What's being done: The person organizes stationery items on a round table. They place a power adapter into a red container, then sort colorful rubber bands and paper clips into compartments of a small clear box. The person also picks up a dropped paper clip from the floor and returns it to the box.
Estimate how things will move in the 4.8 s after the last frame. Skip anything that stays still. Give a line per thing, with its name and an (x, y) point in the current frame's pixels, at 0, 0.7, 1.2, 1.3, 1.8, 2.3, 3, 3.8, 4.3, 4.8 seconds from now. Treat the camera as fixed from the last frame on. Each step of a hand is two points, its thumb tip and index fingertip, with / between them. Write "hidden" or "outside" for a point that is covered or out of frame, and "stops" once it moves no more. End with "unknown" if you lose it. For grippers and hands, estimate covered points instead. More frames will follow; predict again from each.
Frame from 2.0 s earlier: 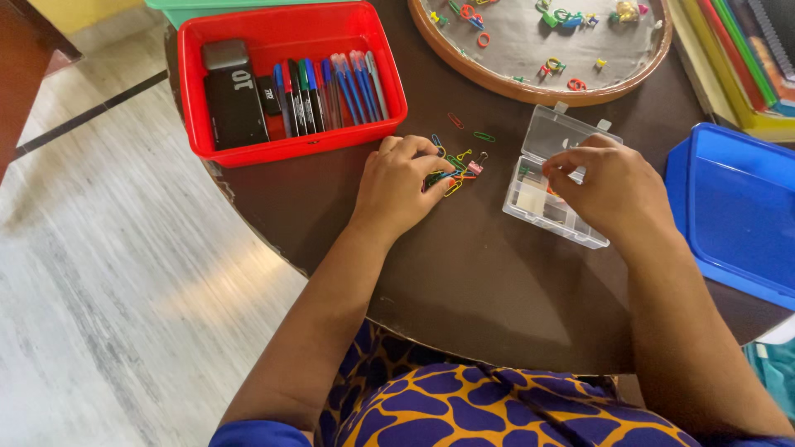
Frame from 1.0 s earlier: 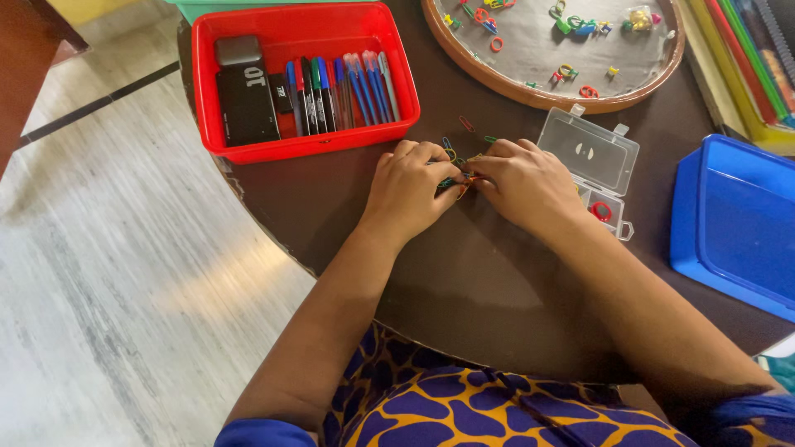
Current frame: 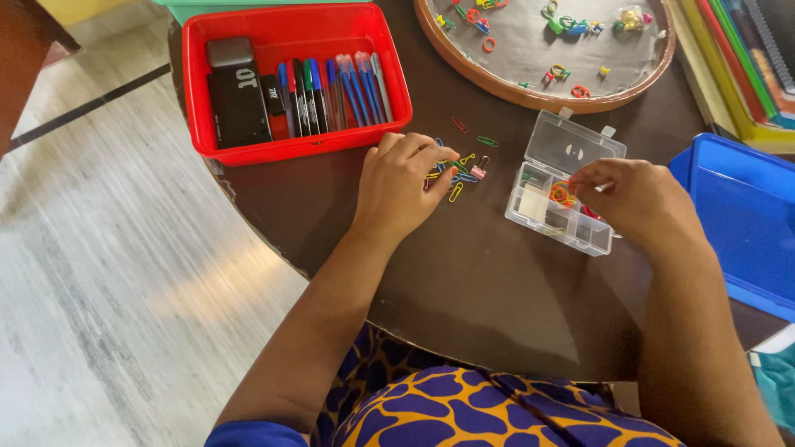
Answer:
yellow rubber band: (467, 159) (467, 159) (435, 159) (434, 159) (453, 141) (590, 179) (586, 196) hidden hidden hidden
left hand: (452, 172)/(453, 157) (436, 166)/(435, 152) (418, 159)/(426, 143) (417, 160)/(425, 142) (418, 159)/(426, 142) (412, 155)/(420, 143) (418, 159)/(418, 143) (395, 151)/(410, 133) (438, 229)/(389, 162) (474, 185)/(451, 128)
right hand: (575, 189)/(577, 180) (478, 159)/(473, 151) (454, 160)/(451, 157) (452, 159)/(448, 158) (473, 144)/(471, 137) (594, 182)/(589, 175) (574, 217)/(565, 202) (566, 194)/(564, 183) (580, 182)/(583, 176) (584, 179)/(588, 173)

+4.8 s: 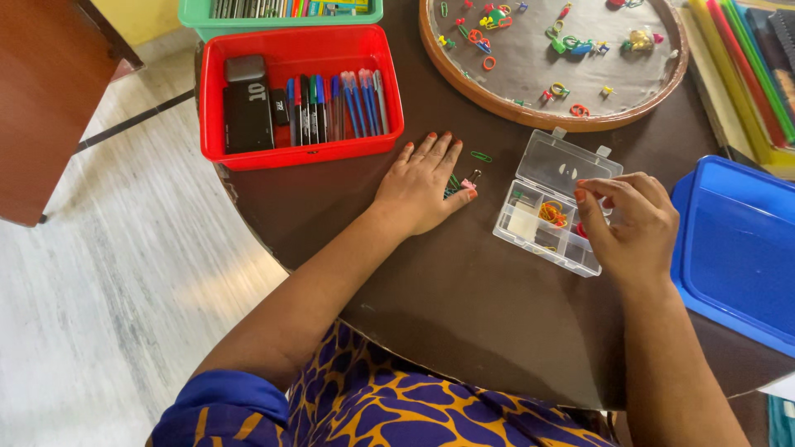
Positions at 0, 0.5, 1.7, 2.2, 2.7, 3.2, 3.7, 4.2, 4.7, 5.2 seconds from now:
bunch of colorful paper clips: (452, 185) (456, 230) (424, 237) (456, 206) (551, 220) (544, 236) stops
pink paper clip: (418, 198) (418, 198) (418, 198) (418, 198) (418, 198) (418, 198) (418, 198) (418, 198) (418, 198) (433, 228)
left hand: (473, 195)/(453, 140) (448, 244)/(453, 218) (357, 222)/(385, 179) (374, 220)/(389, 178) (386, 221)/(393, 177) stops
right hand: (581, 192)/(584, 186) (574, 197)/(580, 194) (435, 264)/(419, 238) (466, 228)/(462, 213) (563, 234)/(551, 217) (551, 239)/(541, 222) (548, 225)/(554, 218) (558, 223)/(560, 215) (529, 217)/(532, 209) (433, 279)/(414, 246)

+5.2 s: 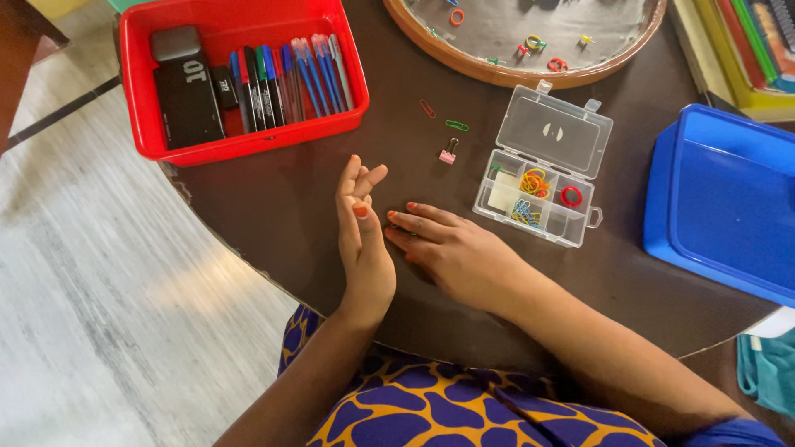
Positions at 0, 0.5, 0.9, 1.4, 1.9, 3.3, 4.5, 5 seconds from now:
pink binder clip: (447, 155) (447, 155) (447, 155) (447, 155) (447, 155) (447, 155) (454, 156) (463, 168)
pink paper clip: (409, 228) (423, 238) (459, 215) (506, 185) hidden hidden hidden hidden
green paper clip: (407, 227) (407, 227) (407, 227) (407, 227) (407, 227) (435, 228) hidden hidden
blue paper clip: (441, 239) (441, 239) (441, 239) (441, 239) (441, 239) (430, 232) (539, 195) hidden
left hand: (360, 207)/(354, 159) (368, 203)/(356, 156) (366, 204)/(355, 155) (365, 203)/(356, 157) (368, 204)/(359, 156) (449, 142)/(445, 123) (454, 160)/(447, 139) (459, 171)/(446, 167)
right hand: (410, 263)/(389, 230) (453, 256)/(428, 243) (434, 254)/(424, 237) (514, 199)/(509, 183) (483, 243)/(473, 222) (443, 243)/(433, 219) (541, 208)/(541, 188) (539, 184)/(531, 168)

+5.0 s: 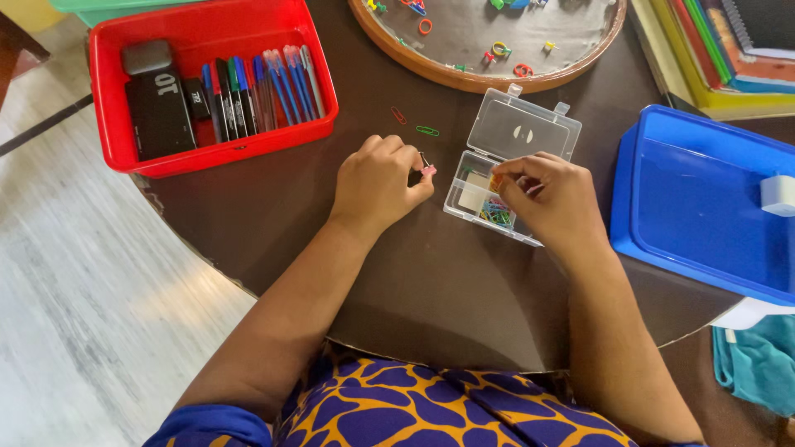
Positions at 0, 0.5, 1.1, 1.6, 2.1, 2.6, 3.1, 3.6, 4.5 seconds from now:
pink binder clip: (429, 170) (436, 172) (447, 174) (457, 179) (457, 177) (458, 171) (459, 178) (453, 167) (476, 157)
left hand: (429, 173)/(415, 170) (432, 171)/(426, 160) (449, 179)/(448, 164) (458, 184)/(462, 155) (456, 183)/(461, 156) (454, 180)/(460, 156) (452, 179)/(459, 153) (457, 171)/(452, 151) (472, 194)/(466, 130)
right hand: (505, 184)/(497, 168) (499, 177)/(493, 163) (473, 180)/(470, 156) (476, 175)/(483, 158) (470, 181)/(480, 172) (471, 183)/(483, 176) (466, 191)/(481, 188) (473, 183)/(480, 178) (482, 176)/(482, 163)

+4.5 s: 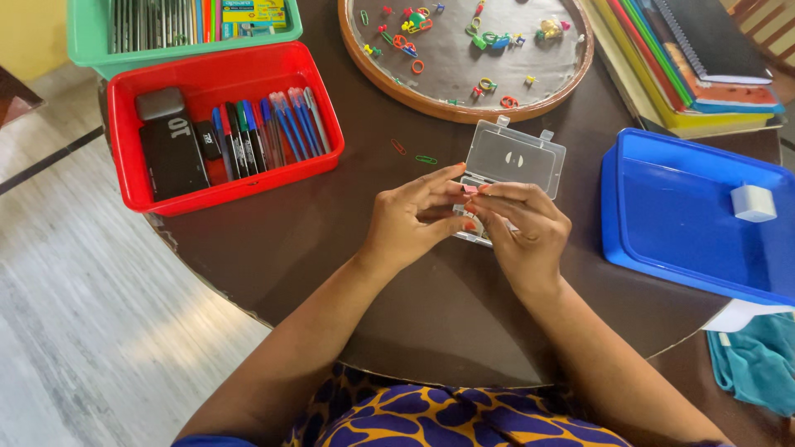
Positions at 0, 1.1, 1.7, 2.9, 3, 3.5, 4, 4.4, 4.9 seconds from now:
pink binder clip: (471, 190) (472, 202) (462, 200) (491, 188) (487, 192) (217, 319) stops
left hand: (467, 223)/(459, 164) (456, 198)/(453, 174) (460, 204)/(462, 183) (469, 219)/(465, 168) (469, 219)/(465, 168) (468, 215)/(469, 178) (457, 209)/(455, 170) (419, 181)/(409, 149) (154, 303)/(147, 293)
right hand: (476, 206)/(475, 194) (484, 204)/(480, 197) (472, 211)/(472, 196) (504, 192)/(521, 177) (501, 196)/(518, 181) (481, 200)/(491, 196) (472, 210)/(479, 203) (442, 240)/(447, 235) (394, 293)/(390, 283)

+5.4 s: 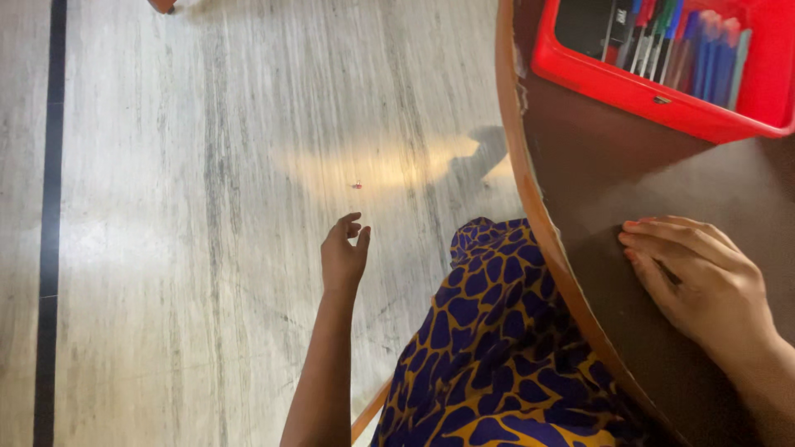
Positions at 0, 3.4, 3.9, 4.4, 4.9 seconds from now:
pink binder clip: (356, 186) (385, 95) (556, 42) outside outside
left hand: (367, 229)/(358, 215) (399, 112)/(382, 99) (572, 46)/(574, 18) outside outside

